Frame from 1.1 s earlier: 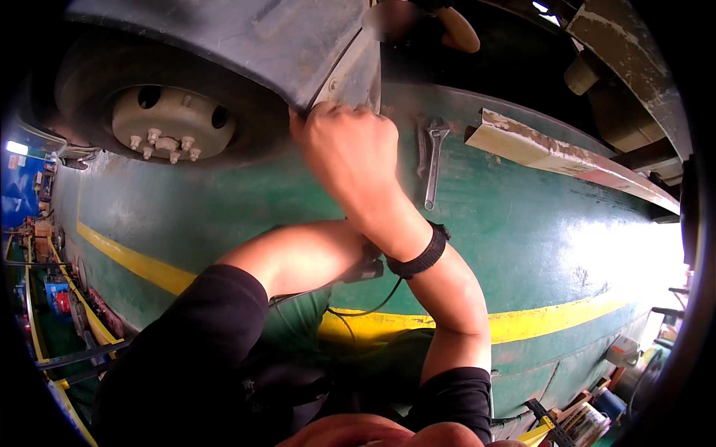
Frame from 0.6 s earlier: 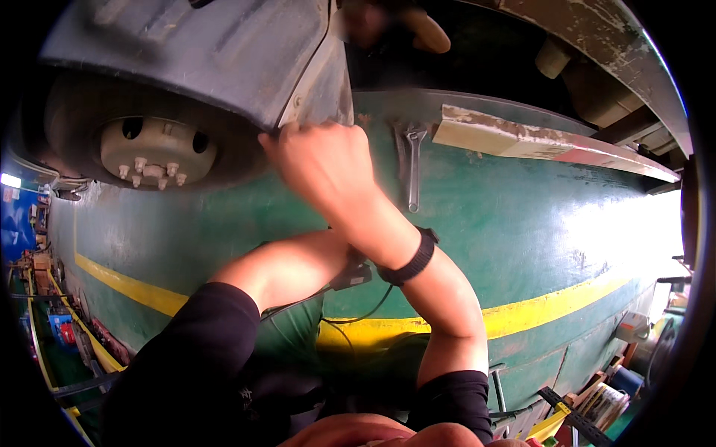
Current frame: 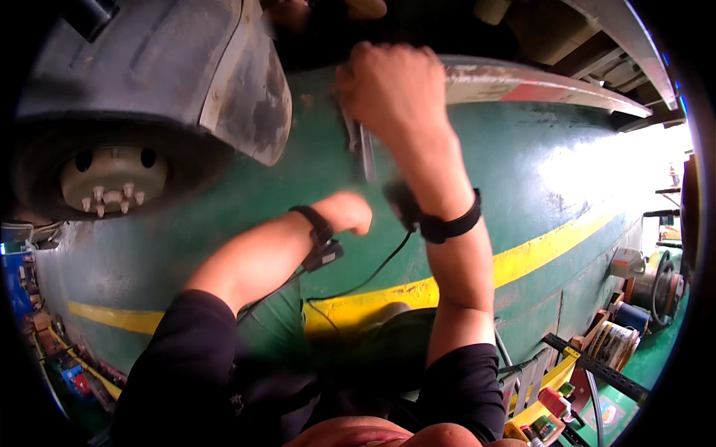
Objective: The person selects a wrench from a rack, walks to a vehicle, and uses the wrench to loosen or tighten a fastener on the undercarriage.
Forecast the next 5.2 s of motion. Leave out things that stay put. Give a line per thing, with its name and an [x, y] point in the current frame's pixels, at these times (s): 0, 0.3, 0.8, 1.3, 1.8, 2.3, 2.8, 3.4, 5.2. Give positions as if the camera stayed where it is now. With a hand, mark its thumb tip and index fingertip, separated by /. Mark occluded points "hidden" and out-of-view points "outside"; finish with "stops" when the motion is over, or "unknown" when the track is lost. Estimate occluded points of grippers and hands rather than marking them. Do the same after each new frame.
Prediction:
right hand: [361, 75]/[372, 75] [349, 58]/[373, 70] [345, 59]/[369, 69] [338, 48]/[347, 46] [303, 78]/[308, 79] [384, 28]/[400, 35] [378, 31]/[402, 47] [378, 30]/[403, 47] [356, 77]/[382, 65]

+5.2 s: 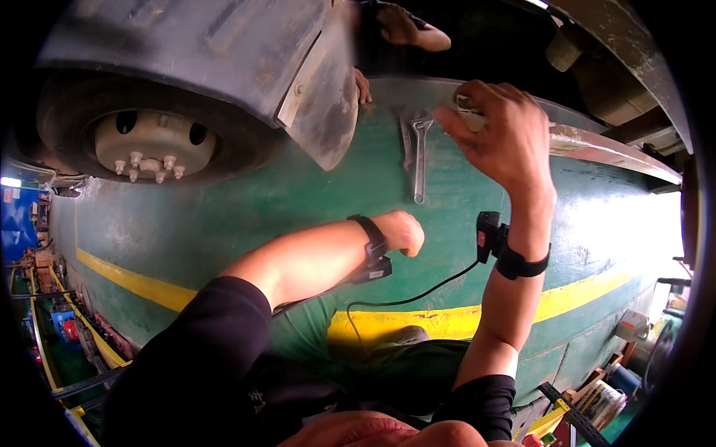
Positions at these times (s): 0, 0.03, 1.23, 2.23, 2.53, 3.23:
left hand: [398, 246]/[401, 245] [397, 246]/[400, 244] [423, 242]/[424, 243] outside unknown
right hand: [446, 106]/[471, 100] [446, 108]/[470, 101] [416, 122]/[432, 113] unknown

